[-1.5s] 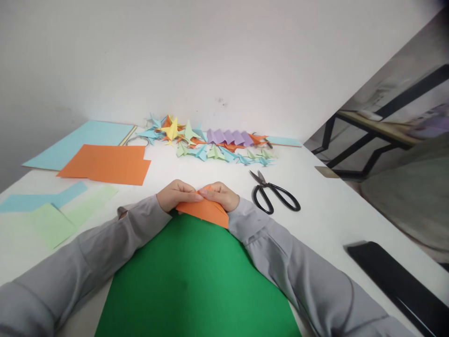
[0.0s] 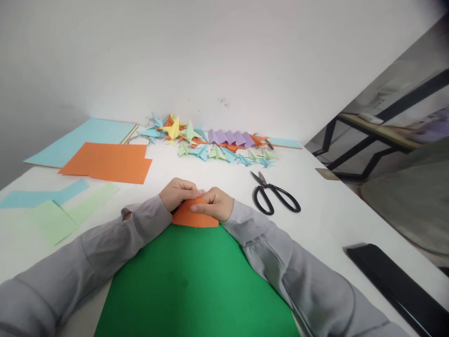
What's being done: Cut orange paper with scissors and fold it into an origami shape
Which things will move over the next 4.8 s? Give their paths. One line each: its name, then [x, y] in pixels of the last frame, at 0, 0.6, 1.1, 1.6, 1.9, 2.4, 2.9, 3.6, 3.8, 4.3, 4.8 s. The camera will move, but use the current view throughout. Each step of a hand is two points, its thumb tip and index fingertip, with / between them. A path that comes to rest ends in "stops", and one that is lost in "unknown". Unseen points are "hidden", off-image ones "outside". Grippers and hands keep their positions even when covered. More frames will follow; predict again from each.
folded orange paper: [194, 215] [193, 218] [192, 208] [190, 203] [189, 203] [191, 203] [195, 204] [202, 209] [204, 208] [205, 217] [210, 202]
left hand: [207, 192]/[192, 201] [211, 206]/[192, 206] [205, 190]/[189, 196] [202, 184]/[186, 193] [202, 184]/[185, 192] [202, 183]/[185, 191] [204, 185]/[191, 194] [203, 198]/[194, 201] [203, 198]/[194, 202] [207, 206]/[194, 210] [207, 189]/[191, 208]
right hand: [189, 209]/[201, 217] [188, 214]/[212, 213] [197, 196]/[202, 212] [200, 190]/[214, 209] [200, 192]/[215, 210] [204, 191]/[220, 209] [201, 191]/[215, 205] [201, 190]/[208, 198] [202, 188]/[209, 197] [196, 194]/[207, 205] [208, 180]/[209, 192]

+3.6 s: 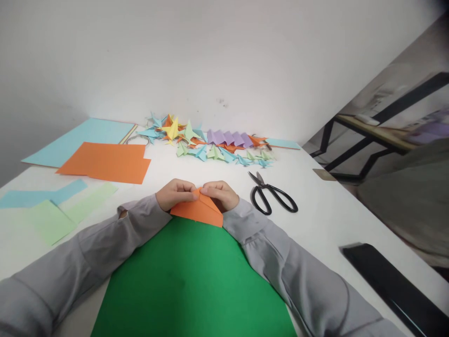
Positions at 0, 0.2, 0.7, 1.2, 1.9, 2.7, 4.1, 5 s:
folded orange paper: [200, 209] [202, 208] [203, 217] [208, 202] [209, 204] [194, 193] [191, 209] [191, 203]
left hand: [201, 198]/[193, 201] [201, 198]/[192, 202] [205, 205]/[192, 210] [205, 189]/[189, 208] [204, 192]/[182, 204] [200, 185]/[197, 182] [202, 188]/[191, 196] [205, 188]/[192, 196]
right hand: [199, 190]/[206, 198] [200, 188]/[207, 197] [194, 194]/[206, 205] [206, 180]/[207, 192] [204, 184]/[212, 196] [201, 187]/[201, 186] [191, 197]/[205, 205] [192, 197]/[206, 202]

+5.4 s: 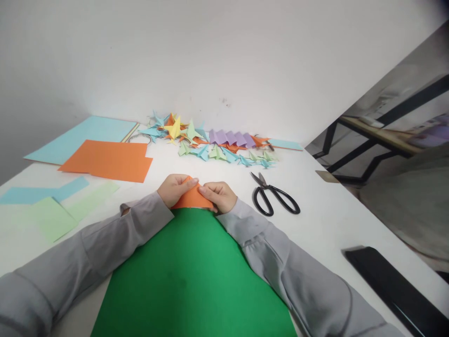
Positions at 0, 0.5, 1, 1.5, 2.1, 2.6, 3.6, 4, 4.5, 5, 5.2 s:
folded orange paper: [192, 198] [192, 198] [194, 204] [196, 199] [197, 192] [200, 188] [200, 190] [199, 187] [197, 193] [200, 197] [202, 198]
left hand: [203, 180]/[189, 192] [204, 187]/[196, 191] [205, 184]/[197, 197] [205, 186]/[199, 195] [201, 186]/[198, 188] [201, 181]/[197, 187] [196, 170]/[194, 175] [198, 178]/[197, 176] [200, 183]/[200, 175] [200, 187]/[201, 179] [201, 188]/[201, 180]
right hand: [197, 186]/[210, 203] [200, 185]/[206, 204] [195, 197]/[205, 203] [200, 190]/[205, 197] [205, 180]/[207, 190] [212, 174]/[217, 188] [214, 174]/[218, 190] [219, 170]/[216, 187] [204, 184]/[205, 182] stops

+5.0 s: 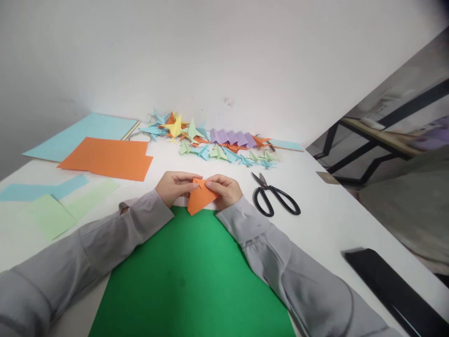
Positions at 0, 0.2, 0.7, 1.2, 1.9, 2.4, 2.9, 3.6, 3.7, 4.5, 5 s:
folded orange paper: [200, 197] [202, 198] [200, 199] [206, 197] [205, 198] [203, 198] [202, 195] [203, 187] [203, 188] [202, 172] [195, 175]
left hand: [201, 186]/[201, 178] [202, 187]/[202, 179] [202, 188]/[199, 182] [198, 187]/[203, 179] [201, 184]/[193, 188] [204, 184]/[196, 188] [203, 183]/[191, 190] [204, 190]/[198, 190] [204, 191]/[199, 192] [200, 179]/[185, 172] [203, 184]/[195, 179]
right hand: [204, 183]/[207, 184] [205, 183]/[207, 184] [203, 185]/[205, 184] [206, 183]/[207, 181] [211, 174]/[204, 183] [207, 182]/[204, 186] [205, 183]/[207, 189] [207, 178]/[209, 187] [205, 180]/[207, 187] [208, 177]/[208, 178] [204, 184]/[196, 175]

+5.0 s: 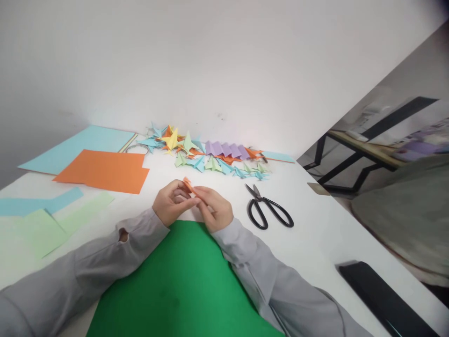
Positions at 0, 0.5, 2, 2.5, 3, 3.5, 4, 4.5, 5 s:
folded orange paper: [190, 188] [189, 195] [188, 200] [186, 201] [186, 201] [187, 200] [188, 202] [187, 205] [190, 202]
left hand: [198, 198]/[190, 193] [188, 195]/[188, 190] [193, 183]/[196, 187] [192, 187]/[197, 193] [192, 188]/[196, 189] [192, 185]/[196, 188] [196, 191]/[200, 189] [195, 195]/[199, 191] [195, 189]/[200, 189]
right hand: [199, 197]/[191, 188] [204, 193]/[205, 178] [194, 190]/[194, 196] [191, 193]/[193, 206] [192, 193]/[192, 203] [192, 193]/[191, 201] [195, 193]/[193, 204] [193, 193]/[193, 205] [199, 189]/[197, 197]

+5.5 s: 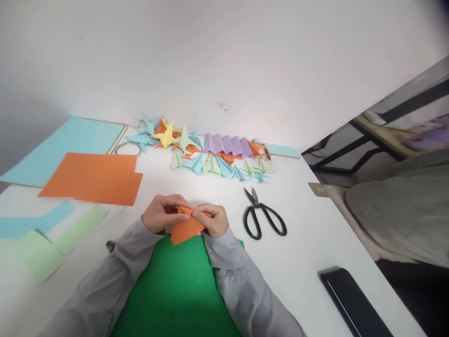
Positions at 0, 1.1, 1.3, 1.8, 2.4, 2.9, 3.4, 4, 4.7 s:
left hand: [190, 217]/[194, 210] [189, 212]/[189, 213] [189, 209]/[189, 213] [189, 206]/[187, 211] stops

